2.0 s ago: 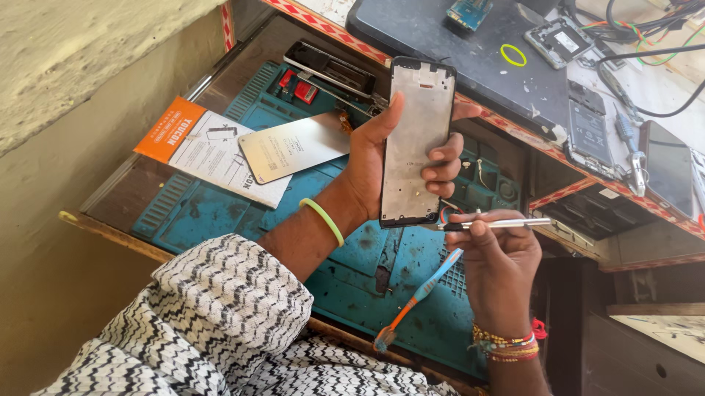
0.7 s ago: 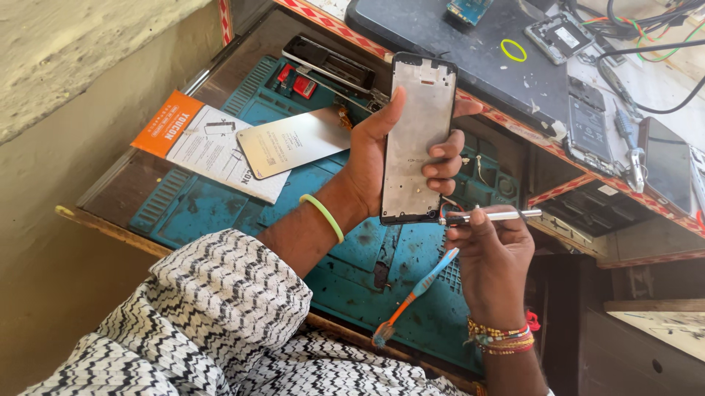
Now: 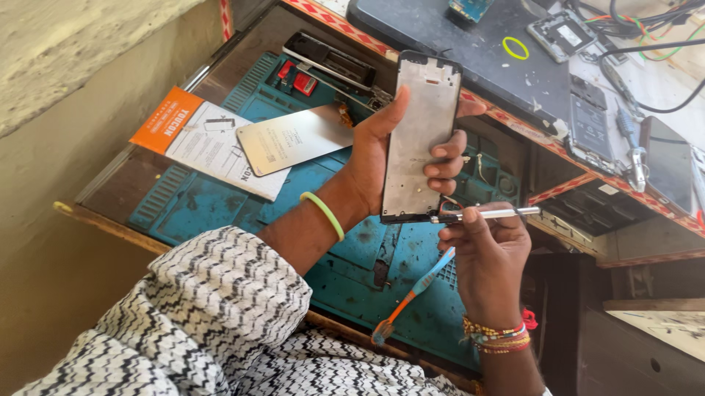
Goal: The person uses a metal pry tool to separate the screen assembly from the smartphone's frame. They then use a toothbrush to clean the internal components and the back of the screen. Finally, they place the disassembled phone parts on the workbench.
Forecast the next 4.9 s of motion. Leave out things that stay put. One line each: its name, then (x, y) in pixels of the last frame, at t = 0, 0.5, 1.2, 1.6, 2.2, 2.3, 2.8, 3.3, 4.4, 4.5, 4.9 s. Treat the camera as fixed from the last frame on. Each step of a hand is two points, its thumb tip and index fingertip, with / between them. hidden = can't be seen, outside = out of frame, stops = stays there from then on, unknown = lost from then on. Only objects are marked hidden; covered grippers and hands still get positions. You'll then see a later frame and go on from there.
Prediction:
smartphone frame with silver plate: (421, 137) (420, 136) (413, 136) (413, 136) (413, 138) (410, 138) (411, 136) (412, 136) (391, 122) stops
silver metal pry tool: (486, 215) (486, 214) (483, 217) (488, 218) (488, 218) (487, 218) (492, 220) (490, 219) (393, 267) (387, 251) (387, 251)
left hand: (396, 81)/(484, 110) (395, 82)/(481, 109) (381, 78)/(472, 100) (384, 79)/(468, 108) (382, 79)/(469, 104) (379, 78)/(466, 101) (379, 77)/(466, 99) (380, 78)/(466, 104) (371, 74)/(442, 82) (373, 76)/(440, 85) (377, 78)/(442, 87)
right hand: (475, 213)/(473, 215) (477, 211)/(474, 215) (478, 212)/(474, 217) (481, 210)/(476, 215) (484, 211)/(481, 216) (486, 213)/(482, 216) (486, 213)/(482, 219) (485, 211)/(480, 216) (400, 271)/(393, 259) (410, 264)/(394, 240) (406, 315)/(394, 307)

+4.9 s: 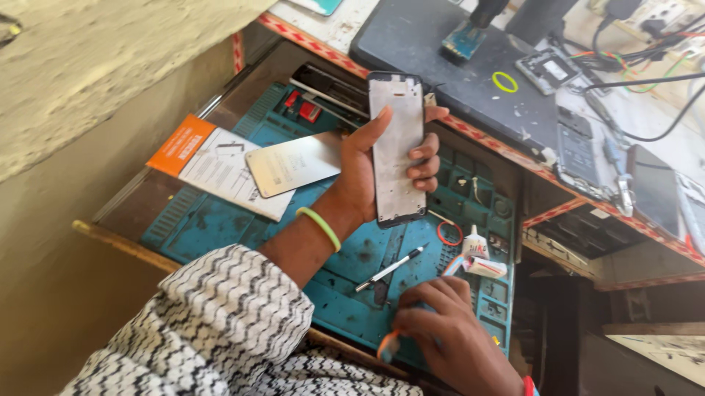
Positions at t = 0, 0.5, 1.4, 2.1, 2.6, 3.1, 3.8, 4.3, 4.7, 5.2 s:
smartphone frame with silver plate: (398, 148) (398, 151) (409, 156) (402, 158) (397, 156) (410, 158) (408, 158) (409, 158) (403, 157) (402, 162)
orange and blue toothbrush: (414, 316) (488, 250) (457, 251) (462, 253) (479, 254) (460, 257) (459, 260) (459, 260) (463, 258) (459, 251)
left hand: (383, 106)/(445, 113) (375, 102)/(440, 110) (385, 111)/(458, 120) (386, 115)/(444, 121) (380, 113)/(439, 115) (400, 127)/(459, 124) (400, 132)/(457, 122) (403, 138)/(457, 125) (394, 133)/(446, 122) (394, 139)/(439, 127)
right hand: (412, 334)/(400, 326) (440, 222)/(441, 203) (416, 242)/(420, 235) (426, 229)/(432, 226) (449, 226)/(452, 216) (416, 244)/(425, 238) (430, 246)/(428, 237) (425, 241)/(429, 230) (433, 241)/(436, 231) (426, 231)/(431, 224)

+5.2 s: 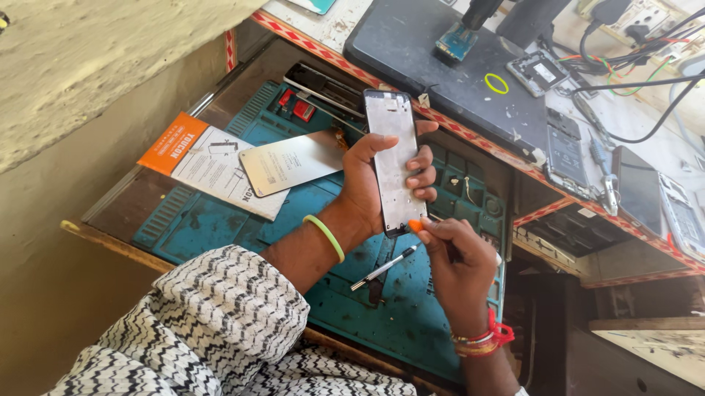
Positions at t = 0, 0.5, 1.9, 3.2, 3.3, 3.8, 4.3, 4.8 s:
left hand: (389, 139)/(433, 128) (385, 139)/(420, 126) (382, 142)/(419, 124) (387, 152)/(446, 122) (390, 155)/(448, 124) (392, 155)/(449, 127) (387, 152)/(432, 127) (377, 149)/(408, 125)
right hand: (420, 231)/(425, 224) (422, 228)/(429, 230) (426, 228)/(429, 228) (424, 246)/(425, 233) (420, 247)/(421, 234) (424, 242)/(423, 229) (420, 234)/(420, 221) (415, 229)/(415, 225)

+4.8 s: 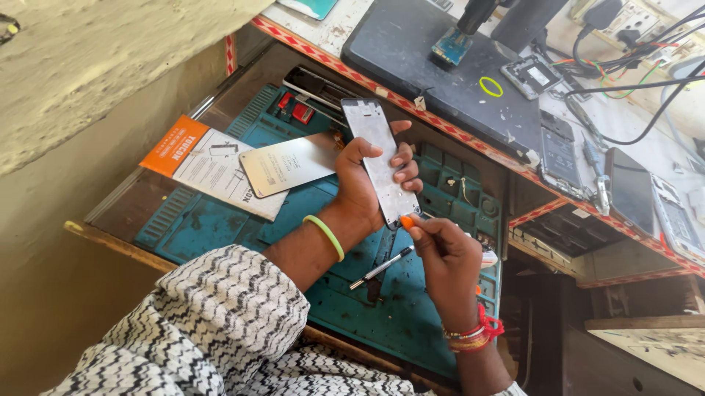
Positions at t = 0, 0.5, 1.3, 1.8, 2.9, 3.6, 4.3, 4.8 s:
smartphone frame with silver plate: (381, 163) (382, 162) (386, 152) (397, 155) (395, 153) (407, 171) (414, 181) (414, 179)
silver metal pry tool: (383, 267) (383, 267) (383, 267) (386, 262) (492, 210) (452, 213) (457, 211) (453, 228)
orange and blue toothbrush: (441, 252) (446, 250) (440, 289) (417, 321) stops
left hand: (375, 149)/(406, 125) (375, 149)/(408, 122) (372, 147)/(424, 113) (380, 156)/(445, 122) (381, 152)/(437, 117) (409, 144)/(445, 148) (421, 151)/(452, 154) (419, 149)/(456, 156)
right hand: (413, 228)/(413, 224) (418, 223)/(417, 220) (402, 285)/(398, 275) (411, 264)/(412, 252) (521, 240)/(508, 241) (459, 241)/(459, 229) (454, 245)/(458, 232) (452, 252)/(438, 241)

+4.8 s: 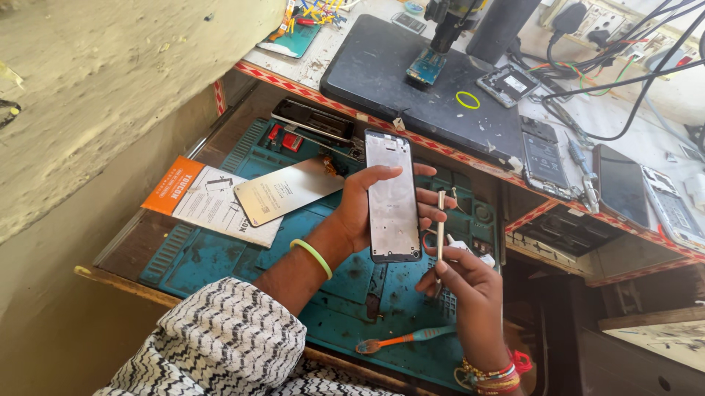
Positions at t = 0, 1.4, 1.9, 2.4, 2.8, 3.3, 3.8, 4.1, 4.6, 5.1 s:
smartphone frame with silver plate: (393, 196) (405, 213) (396, 204) (392, 198) (388, 190) (390, 193) (393, 193) (393, 194) (389, 192) (387, 190)
silver metal pry tool: (439, 239) (456, 248) (450, 244) (485, 236) (463, 274) stops
left hand: (394, 167)/(433, 170) (410, 190)/(452, 199) (397, 179)/(429, 188) (388, 175)/(445, 174) (380, 175)/(443, 166) (383, 178)/(451, 168) (392, 175)/(454, 176) (390, 174)/(453, 174) (386, 175)/(448, 169) (380, 176)/(445, 166)
right hand: (439, 263)/(426, 253) (465, 249)/(463, 239) (467, 251)/(452, 253) (456, 255)/(460, 254) (451, 269)/(433, 267) (444, 268)/(430, 266) (430, 274)/(420, 268) stops

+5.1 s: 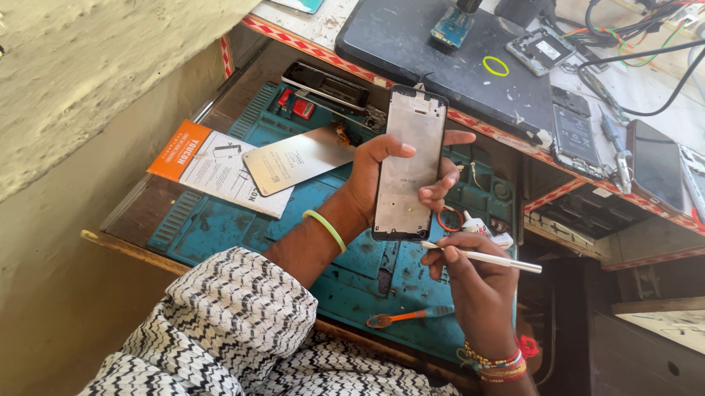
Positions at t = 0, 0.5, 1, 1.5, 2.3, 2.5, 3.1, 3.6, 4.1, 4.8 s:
silver metal pry tool: (481, 256) (486, 256) (484, 257) (483, 256) (484, 255) (483, 257) (484, 255) (481, 254) (479, 252) (479, 284)
left hand: (403, 148)/(472, 140) (404, 149)/(471, 140) (404, 149)/(468, 140) (404, 148)/(469, 139) (403, 150)/(469, 139) (403, 150)/(468, 139) (404, 151)/(468, 138) (403, 151)/(469, 139) (395, 144)/(464, 130) (393, 145)/(458, 122)

